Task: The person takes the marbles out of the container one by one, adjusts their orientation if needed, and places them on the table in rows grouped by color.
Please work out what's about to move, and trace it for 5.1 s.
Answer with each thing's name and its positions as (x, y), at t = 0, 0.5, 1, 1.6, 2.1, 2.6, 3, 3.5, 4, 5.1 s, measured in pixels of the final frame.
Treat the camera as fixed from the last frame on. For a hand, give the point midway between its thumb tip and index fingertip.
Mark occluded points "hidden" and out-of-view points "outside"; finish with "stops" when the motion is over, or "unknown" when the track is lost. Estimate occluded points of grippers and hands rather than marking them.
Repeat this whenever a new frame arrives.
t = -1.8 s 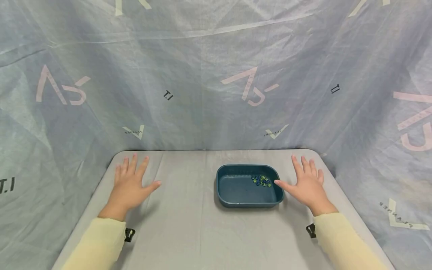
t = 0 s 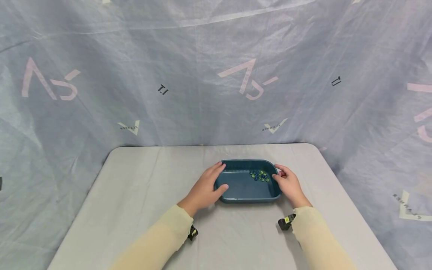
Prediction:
yellow-green glass marble: hidden hidden hidden hidden hidden hidden hidden (251, 178) (252, 178) (243, 169)
left hand: (227, 175) (245, 174) (256, 168) (259, 167) (257, 172) (258, 176) (257, 177) (253, 179) (254, 179) (246, 170)

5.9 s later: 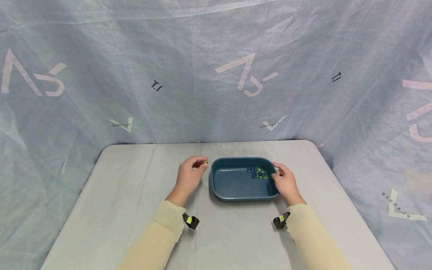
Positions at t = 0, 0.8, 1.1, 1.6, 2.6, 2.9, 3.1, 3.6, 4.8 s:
yellow-green glass marble: (207, 162) (202, 174) (202, 175) (201, 175) (201, 175) hidden hidden hidden (201, 174)
left hand: (208, 162) (203, 174) (203, 174) (202, 175) (202, 175) (202, 170) (204, 165) (234, 165) (258, 172)

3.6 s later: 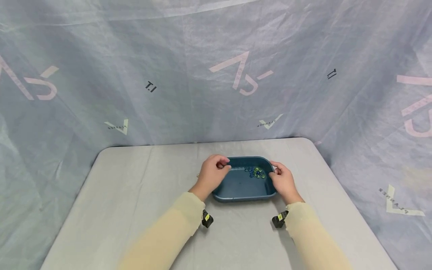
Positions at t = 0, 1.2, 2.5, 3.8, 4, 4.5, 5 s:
green glass marble: hidden hidden hidden (249, 169) (246, 170) (235, 167) (210, 163)
left hand: (231, 165) (255, 171) (255, 179) (251, 169) (248, 170) (237, 166) (212, 161)

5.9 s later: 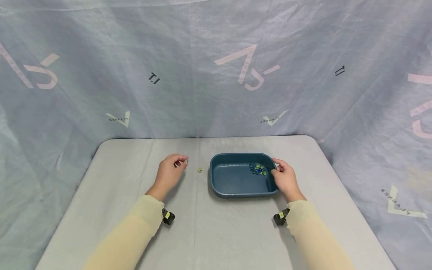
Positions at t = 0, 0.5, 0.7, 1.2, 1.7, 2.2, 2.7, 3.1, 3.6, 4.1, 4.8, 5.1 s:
green glass marble: (187, 161) (186, 166) (187, 168) stops
left hand: (187, 161) (187, 167) (187, 168) (189, 171) (187, 172) (187, 172) (187, 171) (187, 170) (201, 164) (233, 164) (264, 168) (267, 172)

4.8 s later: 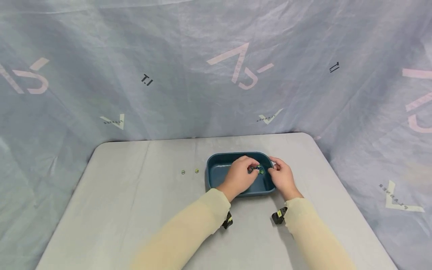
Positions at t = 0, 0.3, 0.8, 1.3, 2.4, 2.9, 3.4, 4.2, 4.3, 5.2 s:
yellow-green glass marble: hidden hidden hidden hidden hidden (260, 174) (260, 173) (246, 177) (244, 178) (198, 177)
left hand: (260, 168) (264, 172) (260, 171) (261, 173) (261, 180) (261, 175) (261, 174) (248, 179) (245, 180) (199, 178)

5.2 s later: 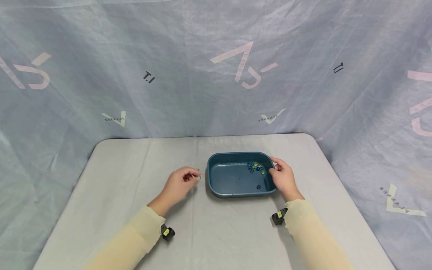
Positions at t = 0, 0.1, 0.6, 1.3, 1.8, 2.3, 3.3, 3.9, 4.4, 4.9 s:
yellow-green glass marble: (199, 176) (194, 176) (177, 170) (170, 171) stops
left hand: (200, 178) (194, 177) (177, 171) (169, 171) (169, 173) (169, 173) (169, 173) (194, 168) (226, 174) (248, 176)

